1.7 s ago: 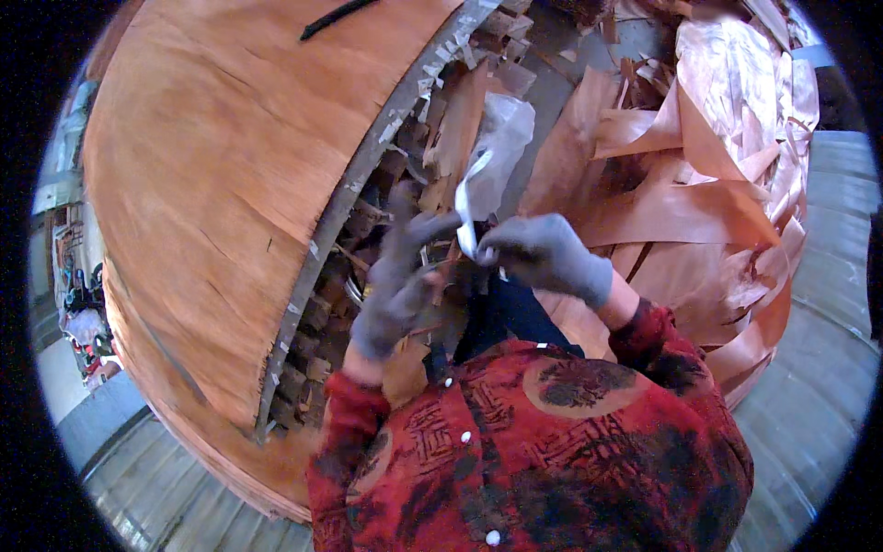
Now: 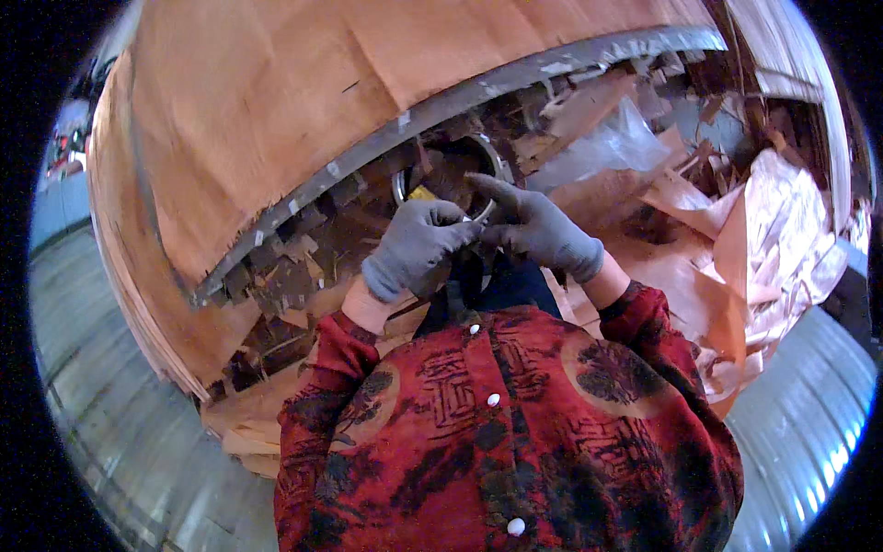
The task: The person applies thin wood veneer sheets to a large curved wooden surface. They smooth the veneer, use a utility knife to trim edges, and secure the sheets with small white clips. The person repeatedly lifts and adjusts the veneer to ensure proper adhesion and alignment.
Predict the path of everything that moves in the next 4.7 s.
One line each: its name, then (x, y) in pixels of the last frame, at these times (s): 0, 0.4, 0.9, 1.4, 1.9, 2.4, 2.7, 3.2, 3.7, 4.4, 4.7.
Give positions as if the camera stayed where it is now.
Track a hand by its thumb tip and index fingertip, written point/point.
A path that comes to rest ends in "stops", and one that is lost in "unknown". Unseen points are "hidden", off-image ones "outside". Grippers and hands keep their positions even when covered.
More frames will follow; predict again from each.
brush with yellow band and wooden handle: (421, 196) (421, 196) (421, 198) (474, 180) (482, 160) (453, 188) (436, 205) stops
long white paper tape strip: (484, 213) (486, 136) (483, 131) (525, 136) (351, 227) (274, 340) (351, 248) (543, 132) (679, 102) (791, 98) (806, 102)
left hand: (475, 224)/(468, 229) (414, 189)/(418, 198) (400, 178)/(402, 190) (439, 185)/(431, 188) (247, 295)/(247, 295) (349, 281)/(343, 283) (397, 276)/(395, 271) (556, 206)/(531, 192) (649, 182)/(650, 165) (794, 106)/(786, 122) (797, 100)/(797, 124)
right hand: (485, 235)/(471, 183) (549, 160)/(538, 127) (435, 235)/(416, 211) (471, 190)/(470, 174) (478, 175)/(484, 160) (445, 224)/(435, 194) (406, 285)/(395, 272) (572, 135)/(551, 143) (717, 138)/(704, 127) (808, 113)/(776, 87) (820, 102)/(810, 93)

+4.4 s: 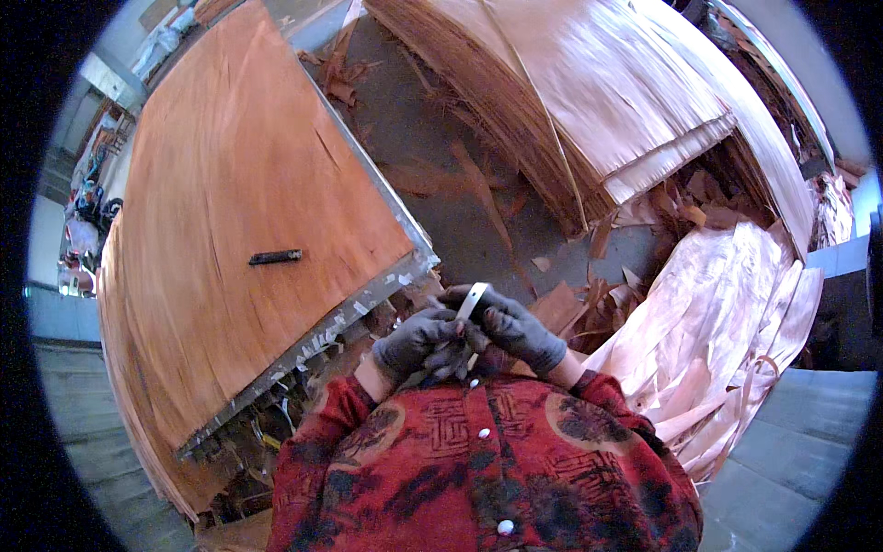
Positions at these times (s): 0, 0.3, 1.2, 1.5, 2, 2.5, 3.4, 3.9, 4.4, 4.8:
long white paper tape strip: (470, 304) (526, 271) (517, 106) (447, 94) (363, 87) (365, 69) (318, 22) (274, 33) (260, 49) (254, 55)
left hand: (459, 323)/(475, 338) (511, 280)/(521, 312) (401, 232)/(365, 226) (368, 181)/(324, 182) (352, 183)/(325, 187) (282, 150)/(250, 159) (241, 91)/(222, 97) (233, 81)/(214, 88) (233, 80)/(217, 82) (232, 81)/(218, 78)
right hand: (490, 314)/(454, 300) (549, 252)/(531, 251) (521, 49)/(519, 54) (427, 69)/(428, 75) (345, 71)/(352, 78) (344, 58)/(350, 64) (309, 17)/(313, 19) (260, 42)/(264, 43) (235, 70)/(241, 69) (222, 82)/(235, 77)

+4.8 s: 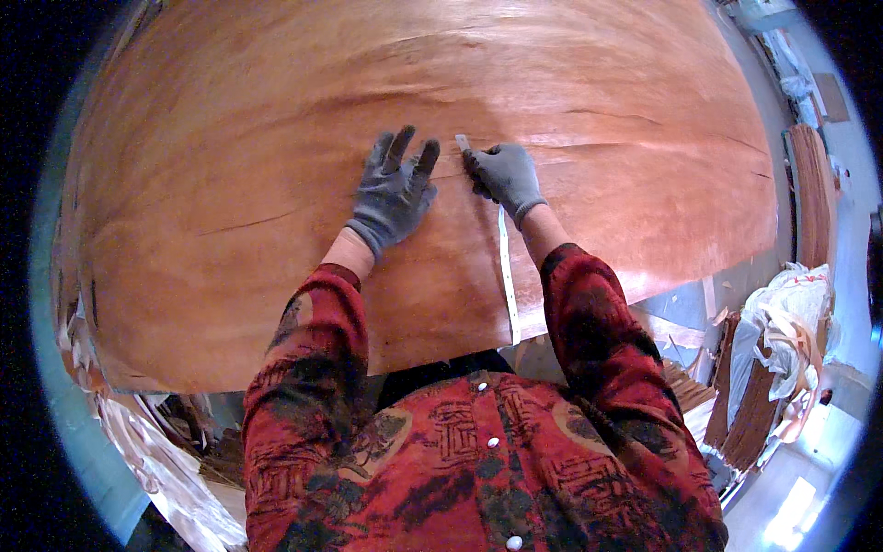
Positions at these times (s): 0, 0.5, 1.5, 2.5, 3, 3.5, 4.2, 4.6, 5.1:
long white paper tape strip: (505, 255) (521, 270) (400, 265) (519, 282) (572, 290) (637, 228) (627, 194) (627, 226) (698, 203)
left hand: (426, 181)/(441, 140) (461, 185)/(489, 172) (283, 223)/(253, 194) (293, 163)/(251, 144) (487, 174)/(485, 124) (596, 122)/(599, 92) (608, 127)/(622, 104) (601, 132)/(611, 115) (674, 155)/(686, 131)
right hand: (462, 142)/(478, 179) (484, 189)/(502, 212) (297, 210)/(315, 206) (311, 248)/(312, 247) (658, 253)/(642, 252) (673, 164)/(662, 161) (623, 114)/(626, 126) (618, 152)/(617, 163) (706, 133)/(701, 142)

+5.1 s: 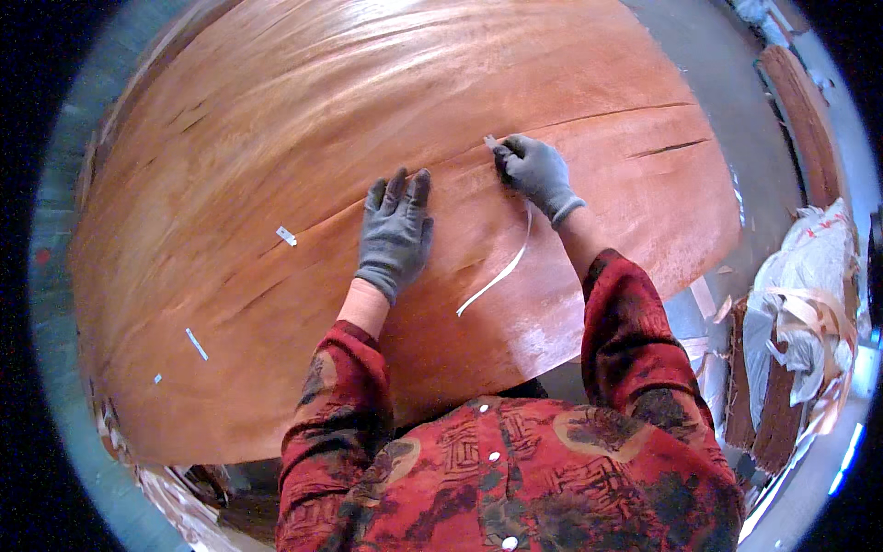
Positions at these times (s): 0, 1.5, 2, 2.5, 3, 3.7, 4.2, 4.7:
long white paper tape strip: (510, 264) (695, 236) (721, 202) (723, 200) (722, 168) (698, 171) (710, 218) (643, 68)
left hand: (424, 219)/(425, 175) (582, 146)/(590, 101) (654, 169)/(661, 150) (647, 180)/(656, 170) (631, 150)/(634, 121) (646, 140)/(644, 113) (634, 133)/(638, 99) (474, 275)/(446, 246)
right hand: (493, 143)/(503, 159) (692, 191)/(685, 198) (707, 167)/(703, 163) (690, 165)/(690, 159) (682, 128)/(678, 138) (650, 124)/(655, 137) (720, 207)/(710, 196) (615, 75)/(620, 77)

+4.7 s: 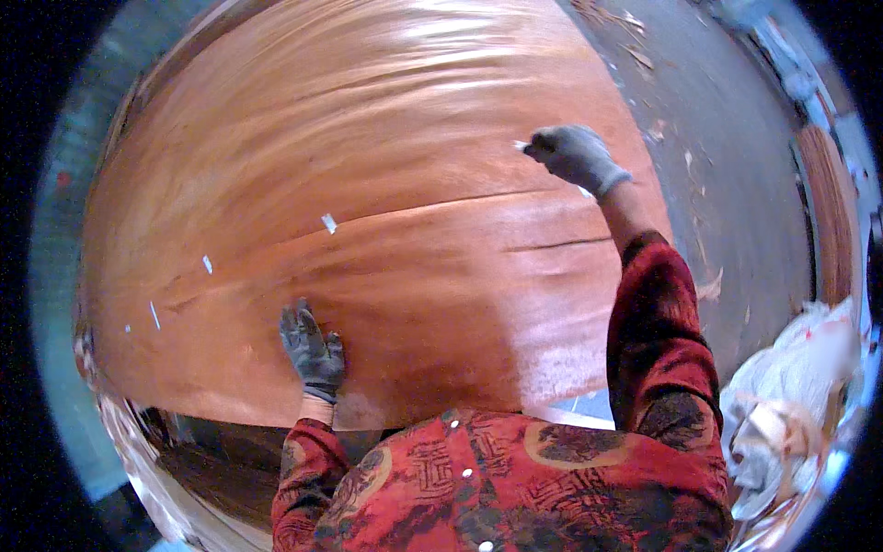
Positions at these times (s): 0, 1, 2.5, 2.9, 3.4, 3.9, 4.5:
long white paper tape strip: (524, 146) (493, 180) hidden hidden hidden hidden hidden
black utility knife: hidden (93, 344) (93, 344) (93, 344) (100, 338) (158, 421) (266, 507)
left hand: (333, 331)/(303, 305) (313, 469)/(302, 461) (290, 511)/(290, 509) (242, 509)/(242, 506) (219, 493)/(221, 490) (165, 449)/(161, 442) (147, 428)/(146, 423)
right hand: (527, 148)/(542, 149) (362, 261)/(357, 225) (124, 352)/(122, 344) (100, 343)/(96, 339) (104, 337)/(101, 329) (162, 425)/(163, 416) (260, 505)/(265, 506)

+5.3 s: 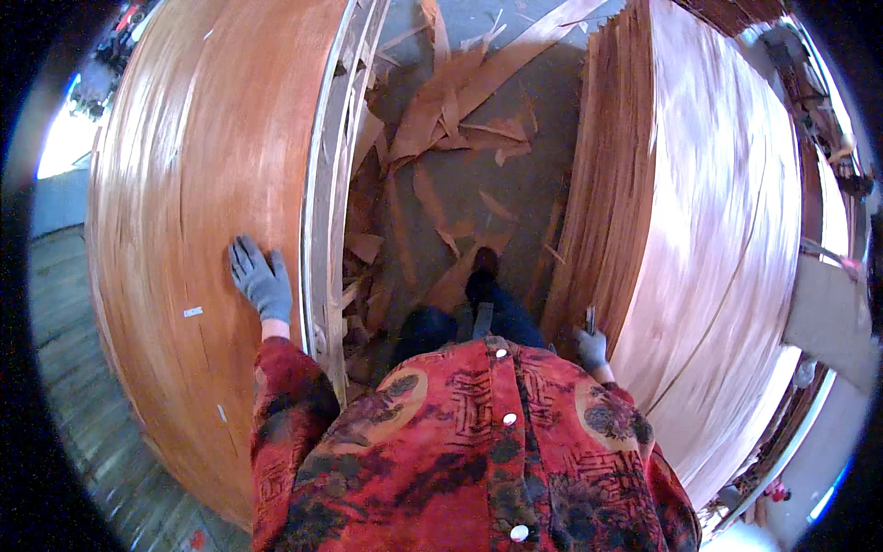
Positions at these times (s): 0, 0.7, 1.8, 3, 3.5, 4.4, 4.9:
black utility knife: (590, 323) (552, 96) (466, 97) outside outside hidden outside
wide wood veneer scrap: (455, 280) hidden (435, 188) (559, 20) outside outside (427, 4)
narrow wood veneer scrap: hidden hidden hidden hidden outside (209, 5) hidden
left hand: (273, 250)/(242, 234) (292, 25)/(264, 15) unknown
right hand: (575, 327)/(578, 334) (542, 107)/(544, 109) (472, 96)/(469, 97) outside outside unknown

